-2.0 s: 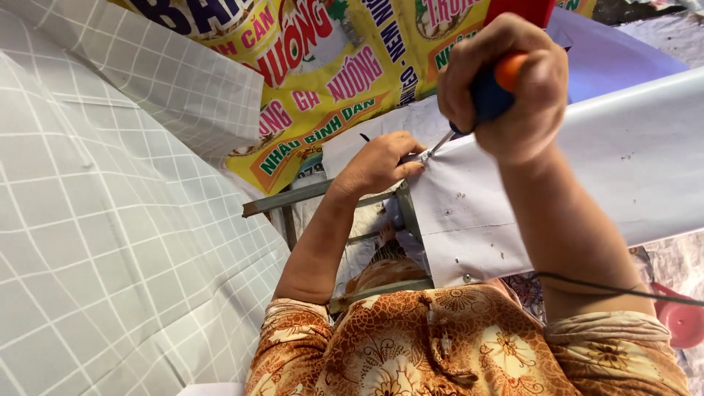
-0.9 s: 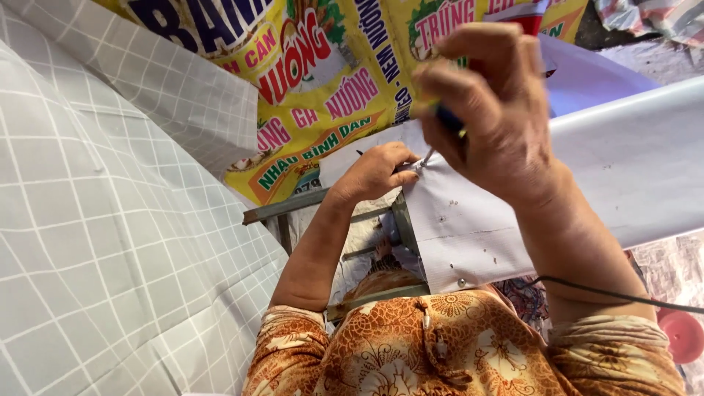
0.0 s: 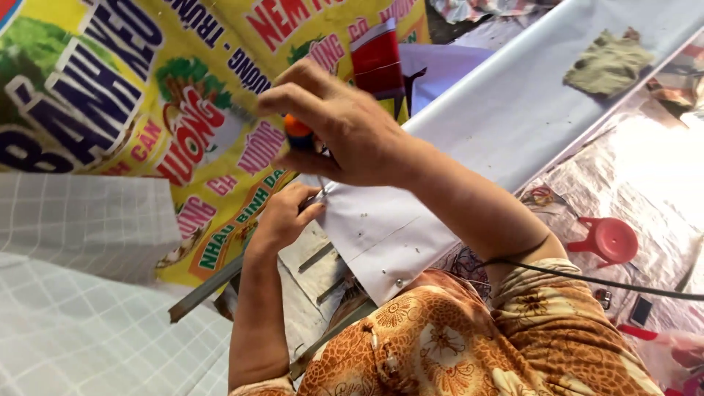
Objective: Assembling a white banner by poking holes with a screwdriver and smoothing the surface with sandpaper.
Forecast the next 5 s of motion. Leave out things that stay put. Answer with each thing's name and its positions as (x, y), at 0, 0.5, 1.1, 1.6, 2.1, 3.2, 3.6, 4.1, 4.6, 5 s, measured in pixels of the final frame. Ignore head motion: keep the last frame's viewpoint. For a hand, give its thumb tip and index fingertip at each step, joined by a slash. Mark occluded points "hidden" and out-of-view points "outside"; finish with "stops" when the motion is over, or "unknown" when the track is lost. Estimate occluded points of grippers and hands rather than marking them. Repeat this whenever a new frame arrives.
blue and orange screwdriver: (306, 145) (294, 158) (291, 177) (292, 157) (327, 144) (622, 134) (447, 250) (388, 304) (390, 312) (408, 283)
olive-grey sanding cloth: (607, 64) (607, 64) (607, 64) (607, 64) (607, 64) (607, 64) (607, 64) (444, 145) (515, 93) (504, 109)
white banner: (506, 126) (487, 137) (456, 188) (452, 188) (455, 186) (570, 52) stops
left hand: (322, 206)/(320, 193) (325, 205)/(321, 191) (321, 203)/(322, 191) (324, 202)/(320, 191) (324, 203)/(322, 191) (363, 210)/(369, 206) (433, 235)/(451, 243) (378, 289)/(396, 299) (385, 294)/(403, 307) (386, 269)/(407, 278)
right hand: (273, 163)/(258, 106) (282, 177)/(271, 141) (324, 189)/(283, 169) (279, 179)/(280, 124) (297, 129)/(356, 99) (656, 144)/(657, 139) (562, 205)/(535, 134) (456, 176)/(443, 146) (532, 120)/(517, 91) (532, 122)/(515, 98)

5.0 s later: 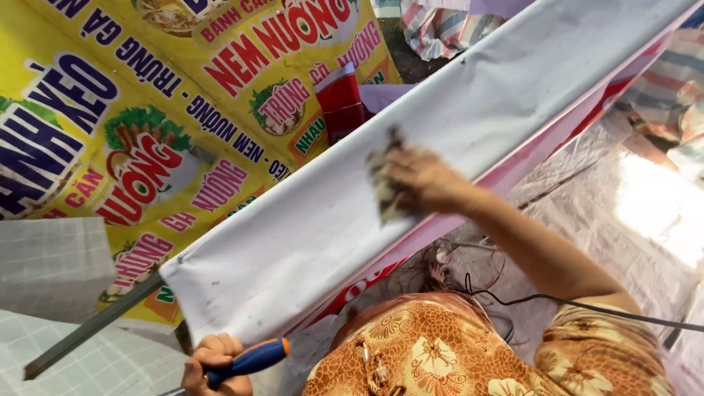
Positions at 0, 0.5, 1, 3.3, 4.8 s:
blue and orange screwdriver: (220, 373) (288, 306) (295, 309) (412, 207) (546, 95)
olive-grey sanding cloth: (389, 178) (559, 51) (525, 72) outside (604, 35)
left hand: (192, 360)/(226, 367) (264, 299)/(290, 306) (262, 305)/(287, 312) (393, 204)/(408, 214) (519, 79)/(547, 83)
right hand: (400, 197)/(384, 173) (531, 74)/(537, 60) (500, 100)/(496, 85) outside (636, 97)/(649, 31)

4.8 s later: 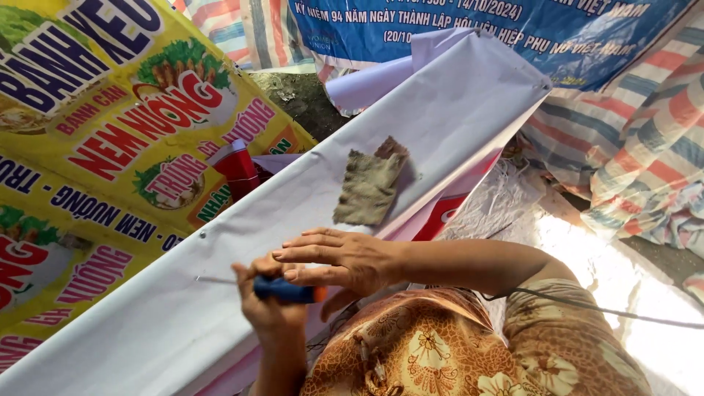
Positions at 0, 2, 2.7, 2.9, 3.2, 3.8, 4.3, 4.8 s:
blue and orange screwdriver: (264, 286) hidden (476, 35) (470, 39) (485, 51) outside outside outside
white banner: (253, 247) (253, 247) (253, 247) (253, 247) (319, 211) (313, 218) (315, 213) (318, 213)
small silver screw: (544, 87) (544, 87) (544, 87) (544, 87) (544, 87) (544, 87) outside outside
left hand: (234, 268)/(263, 274) (390, 106)/(377, 93) (476, 62)/(466, 48) (471, 57)/(460, 50) (466, 56)/(467, 42) stops

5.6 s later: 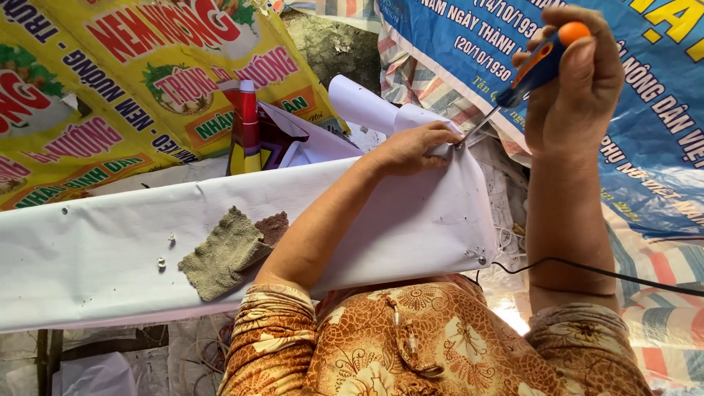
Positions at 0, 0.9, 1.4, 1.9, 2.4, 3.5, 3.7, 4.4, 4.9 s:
blue and orange screwdriver: (517, 90) (519, 101) (514, 94) (503, 97) (525, 107) (515, 102) (500, 103) (503, 92) (522, 97)
right hand: (585, 47)/(556, 21) (551, 76)/(558, 62) (586, 40)/(562, 25) (541, 72)/(526, 15) (607, 64)/(567, 36) (587, 51)/(580, 40) (521, 80)/(540, 45) (545, 49)/(535, 12) (587, 56)/(569, 14)

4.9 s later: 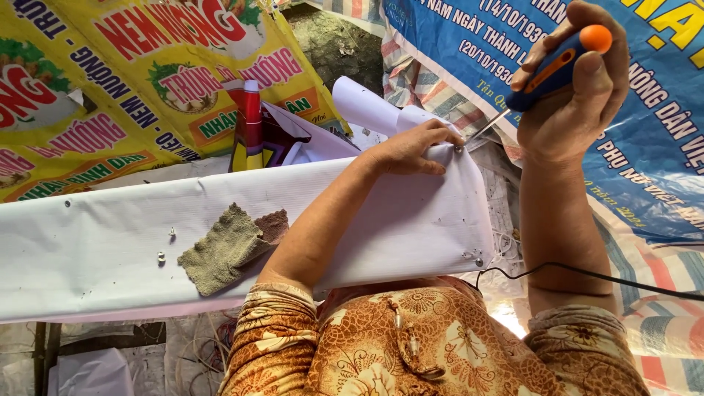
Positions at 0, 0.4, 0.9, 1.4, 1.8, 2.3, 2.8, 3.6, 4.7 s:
blue and orange screwdriver: (525, 97) (518, 106) (519, 87) (529, 93) (521, 100) (529, 110) (529, 113) (531, 101) (555, 121)
left hand: (441, 172)/(461, 145) (442, 172)/(462, 146) (441, 171)/(459, 147) (442, 167)/(462, 142) (441, 168)/(462, 142) (440, 168)/(462, 144) (441, 169)/(462, 144) (443, 159)/(457, 148) (455, 141)/(443, 139)
right hand: (590, 57)/(573, 15) (578, 82)/(548, 25) (588, 47)/(567, 4) (630, 33)/(566, 16) (618, 51)/(556, 32) (594, 79)/(583, 60) (589, 86)/(579, 66) (628, 54)/(602, 22) (663, 95)/(619, 64)

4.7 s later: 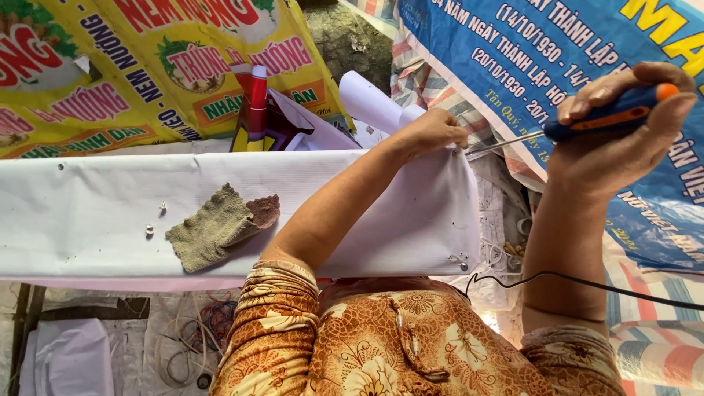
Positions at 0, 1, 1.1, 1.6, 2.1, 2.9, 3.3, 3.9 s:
blue and orange screwdriver: (565, 129) (496, 141) (491, 144) (488, 143) (500, 169) (494, 138) (492, 123) (482, 182)
white banner: (132, 215) (152, 225) (108, 222) (130, 219) (146, 210) (185, 190) (177, 196) (177, 201)
small silver screw: (460, 146) (157, 211) (158, 211) stops
left hand: (461, 143)/(449, 140) (146, 208)/(143, 209) (163, 198)/(161, 197) (410, 168)/(423, 149) (433, 163)/(441, 144) (431, 161)/(452, 137) (439, 169)/(450, 145) (440, 170)/(449, 144)
right hand: (678, 110)/(636, 76) (477, 153)/(470, 144) (475, 155)/(471, 145) (466, 149)/(461, 142) (465, 121)/(462, 118) (468, 101)/(468, 107) (465, 108)/(480, 123) (453, 137)/(449, 148)

